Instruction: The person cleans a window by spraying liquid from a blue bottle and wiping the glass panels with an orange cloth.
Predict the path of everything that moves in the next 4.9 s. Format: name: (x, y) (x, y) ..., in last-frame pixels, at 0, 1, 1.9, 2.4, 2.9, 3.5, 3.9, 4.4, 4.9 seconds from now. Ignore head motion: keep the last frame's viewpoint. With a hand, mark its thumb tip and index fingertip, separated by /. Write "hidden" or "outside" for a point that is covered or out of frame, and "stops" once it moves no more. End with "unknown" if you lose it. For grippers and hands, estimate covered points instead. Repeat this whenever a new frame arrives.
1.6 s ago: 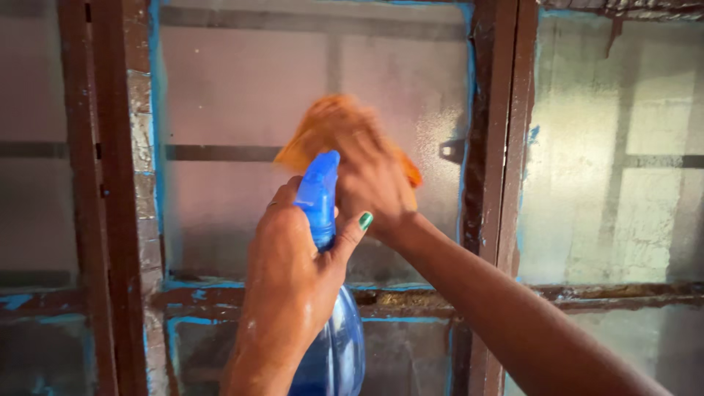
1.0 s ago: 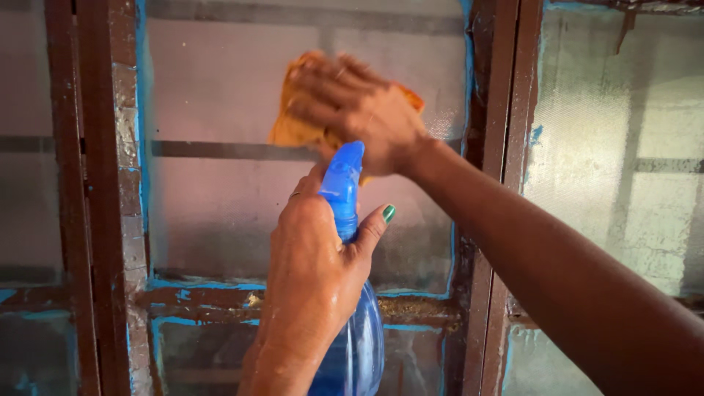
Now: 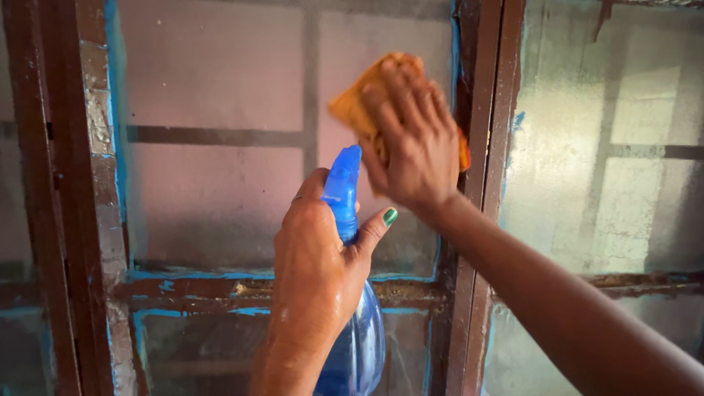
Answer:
blue spray bottle: (347, 267) (305, 297) (306, 307) (313, 316) (305, 314) (287, 305) (241, 319) (159, 339) (134, 343)
orange cloth: (394, 116) (363, 83) (359, 211) (382, 127) (372, 213) (304, 207) (232, 190) (228, 195) (175, 184)
left hand: (391, 214)/(343, 176) (350, 226)/(305, 172) (349, 237)/(308, 182) (351, 252)/(309, 229) (344, 250)/(305, 234) (323, 236)/(287, 211) (279, 250)/(240, 196) (205, 262)/(168, 203) (184, 261)/(146, 200)
right hand: (367, 133)/(375, 82) (329, 91)/(334, 39) (340, 265)/(316, 238) (351, 146)/(357, 94) (340, 257)/(318, 208) (278, 247)/(235, 200) (216, 238)/(182, 200) (218, 239)/(179, 195) (146, 223)/(118, 179)

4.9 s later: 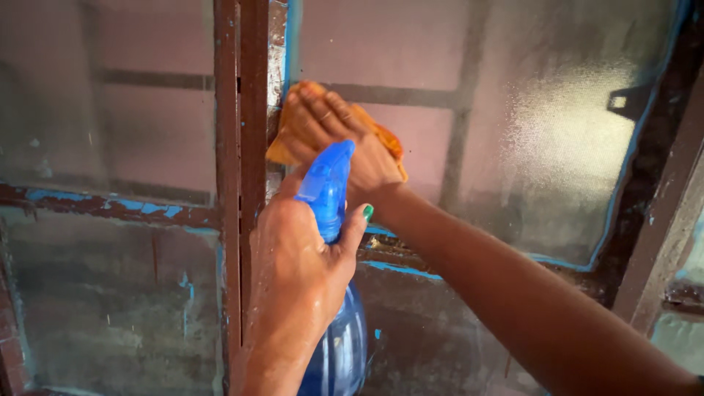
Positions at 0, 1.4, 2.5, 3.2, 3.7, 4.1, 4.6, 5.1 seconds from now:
blue spray bottle: (329, 264) (338, 196) (315, 191) (299, 176) (282, 185) (293, 184) (326, 196) (316, 197)
orange cloth: (330, 135) (366, 103) (343, 44) (333, 35) outside (326, 12) (354, 40) outside
left hand: (369, 201)/(345, 140) (376, 130)/(337, 112) (351, 138)/(311, 102) (328, 129)/(295, 97) (316, 155)/(288, 134) (325, 156)/(298, 131) (366, 164)/(337, 145) (354, 163)/(324, 139)
right hand: (304, 169)/(287, 127) (357, 159)/(318, 96) (334, 85)/(306, 38) (310, 85)/(289, 36) outside (299, 49)/outside (331, 78)/(303, 28) outside

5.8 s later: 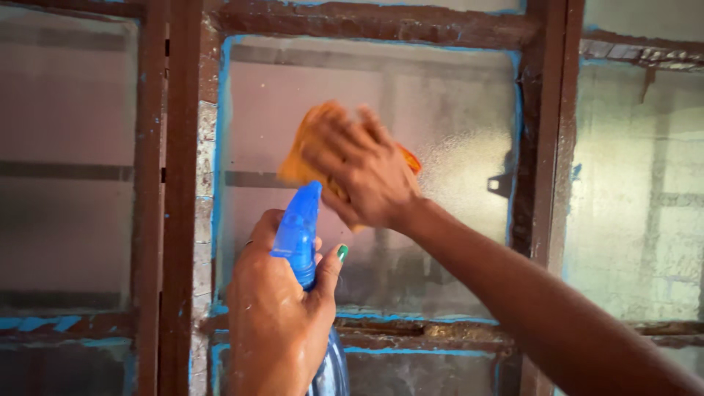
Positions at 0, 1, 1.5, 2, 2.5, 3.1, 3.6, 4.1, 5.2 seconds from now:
blue spray bottle: (307, 289) (369, 283) (382, 290) (411, 310) (438, 316) (457, 332) (426, 349) (397, 354) (340, 346)
orange cloth: (343, 157) (402, 179) (461, 94) (480, 142) (469, 150) (449, 240) (461, 190) (420, 231) (328, 196)
left hand: (340, 248)/(303, 224) (400, 249)/(372, 223) (414, 257)/(385, 233) (442, 273)/(414, 251) (466, 276)/(438, 254) (488, 283)/(455, 215) (457, 294)/(428, 269) (421, 306)/(398, 277) (359, 292)/(331, 277)
right hand: (322, 196)/(309, 149) (389, 216)/(359, 179) (431, 96)/(447, 54) (449, 145)/(476, 105) (448, 162)/(439, 128) (430, 290)/(408, 239) (435, 210)/(428, 174) (409, 265)/(377, 245) (302, 222)/(287, 183)

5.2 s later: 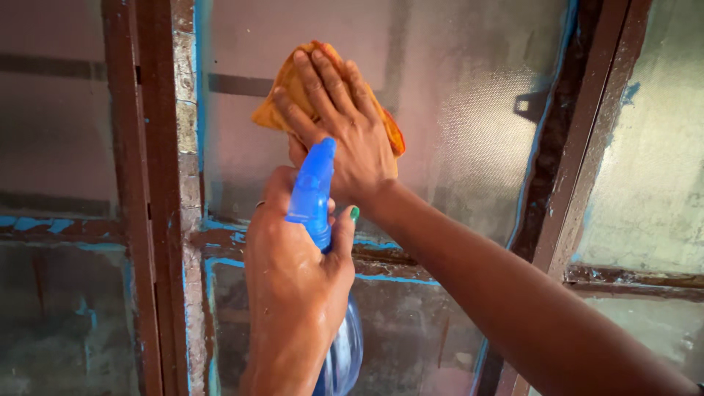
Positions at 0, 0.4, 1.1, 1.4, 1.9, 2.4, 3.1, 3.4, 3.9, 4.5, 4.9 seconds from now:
blue spray bottle: (323, 264) (308, 274) (293, 283) (277, 302) (257, 370) outside outside outside outside outside outside
orange cloth: (326, 108) (326, 181) (259, 175) (321, 167) (437, 213) (411, 321) (379, 334) (430, 333) (287, 331) (336, 339) (361, 358)
left hand: (349, 211)/(319, 192) (332, 224)/(301, 192) (317, 237)/(290, 203) (302, 250)/(273, 231) (287, 324)/(263, 307) outside outside outside outside/(260, 389) outside outside
right hand: (296, 136)/(278, 89) (332, 231)/(263, 178) (244, 206)/(206, 184) (298, 205)/(277, 173) (427, 218)/(428, 174) (393, 333)/(372, 300) (356, 355)/(342, 331) (394, 330)/(408, 299) (258, 378)/(249, 342) (309, 371)/(295, 334) (366, 388)/(323, 385)

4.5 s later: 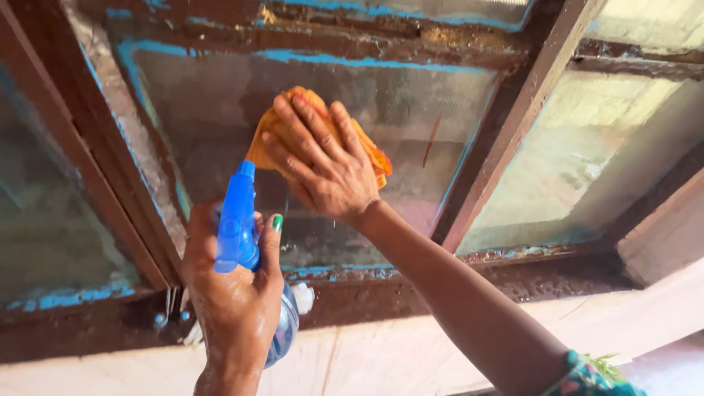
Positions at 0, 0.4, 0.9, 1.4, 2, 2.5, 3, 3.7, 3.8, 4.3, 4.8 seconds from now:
blue spray bottle: (250, 264) (274, 311) (282, 287) (250, 295) (215, 300) (208, 285) (202, 288) (190, 281) (190, 283) (202, 285) (207, 278)
orange cloth: (313, 143) (340, 163) (349, 135) (289, 158) (261, 212) (220, 108) (229, 188) (194, 135) (213, 170) (210, 83) (236, 169)
left hand: (272, 221)/(247, 210) (296, 254)/(263, 240) (299, 239)/(271, 235) (275, 248)/(241, 229) (233, 254)/(199, 231) (221, 234)/(190, 231) (224, 234)/(174, 225) (215, 231)/(156, 219) (209, 232)/(169, 232) (218, 239)/(188, 233) (226, 231)/(192, 226)
right hand: (288, 178)/(267, 139) (347, 191)/(304, 190) (322, 162)/(320, 126) (294, 199)/(249, 175) (255, 249)/(229, 242) (205, 157)/(147, 112) (228, 217)/(182, 203) (187, 173)/(148, 127) (205, 207)/(162, 174) (209, 126)/(149, 84) (243, 210)/(187, 190)

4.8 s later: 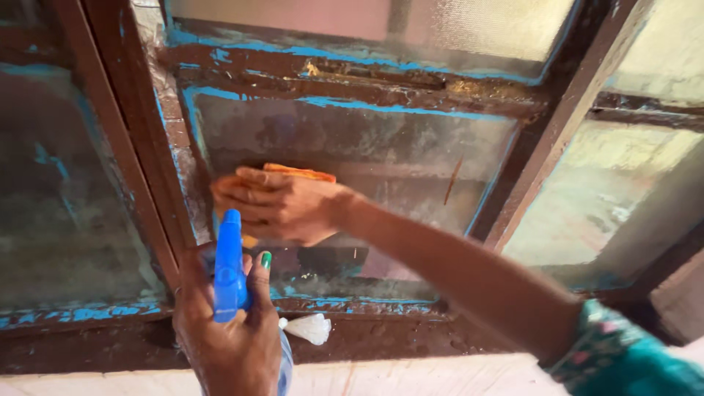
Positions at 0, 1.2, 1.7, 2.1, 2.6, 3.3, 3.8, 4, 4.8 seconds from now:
blue spray bottle: (240, 303) (347, 316) (380, 325) (392, 316) (438, 321) (414, 341) (415, 380) (415, 373) (388, 357)
orange cloth: (269, 200) (410, 156) (390, 211) (434, 174) (434, 171) (402, 261) (438, 236) (473, 203) (383, 267)
left hand: (260, 258)/(231, 251) (362, 268)/(344, 276) (397, 275)/(376, 278) (406, 269)/(388, 280) (449, 277)/(434, 270) (425, 287)/(409, 291) (422, 328)/(406, 325) (426, 322)/(408, 317) (405, 315)/(384, 307)
right hand: (272, 239)/(224, 218) (389, 201)/(369, 164) (383, 240)/(356, 228) (414, 198)/(406, 168) (423, 201)/(402, 184) (406, 291)/(394, 285) (429, 266)/(406, 253) (466, 210)/(452, 174) (362, 272)/(347, 254)

